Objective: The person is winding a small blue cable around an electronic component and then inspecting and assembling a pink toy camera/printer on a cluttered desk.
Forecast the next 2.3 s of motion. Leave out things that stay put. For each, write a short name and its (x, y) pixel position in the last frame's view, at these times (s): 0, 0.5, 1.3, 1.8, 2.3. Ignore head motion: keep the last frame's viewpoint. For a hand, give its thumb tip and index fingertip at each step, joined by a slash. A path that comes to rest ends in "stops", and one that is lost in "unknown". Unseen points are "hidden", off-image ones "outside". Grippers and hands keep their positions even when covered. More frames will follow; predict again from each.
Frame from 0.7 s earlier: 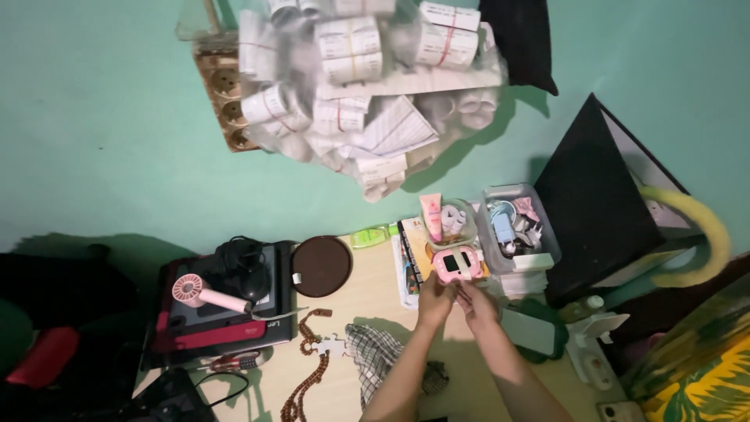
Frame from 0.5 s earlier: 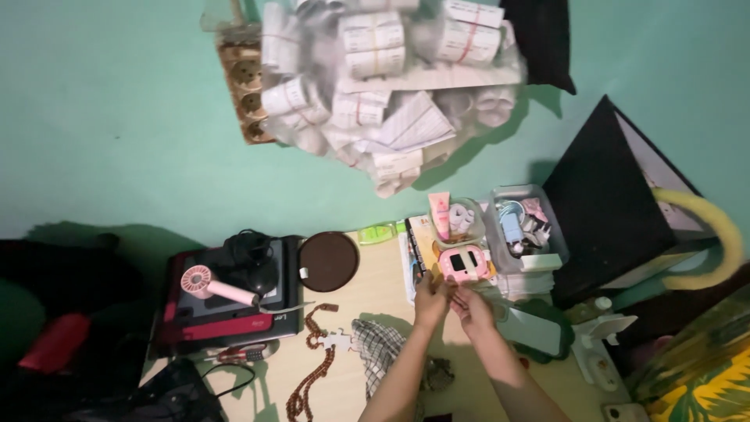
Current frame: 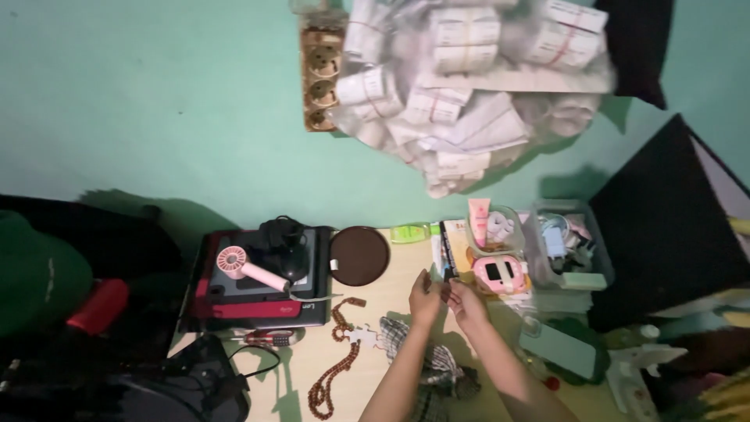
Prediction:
small green bottle: (412, 233) (412, 233) (414, 232) (415, 233) (433, 235)
left hand: (436, 284)/(423, 271) (405, 268)/(394, 256) (405, 244)/(392, 231) (410, 246)/(396, 236) (426, 253)/(420, 237)
right hand: (443, 274)/(452, 279) (421, 254)/(424, 257) (419, 233)/(424, 236) (419, 233)/(420, 236) (441, 240)/(445, 234)

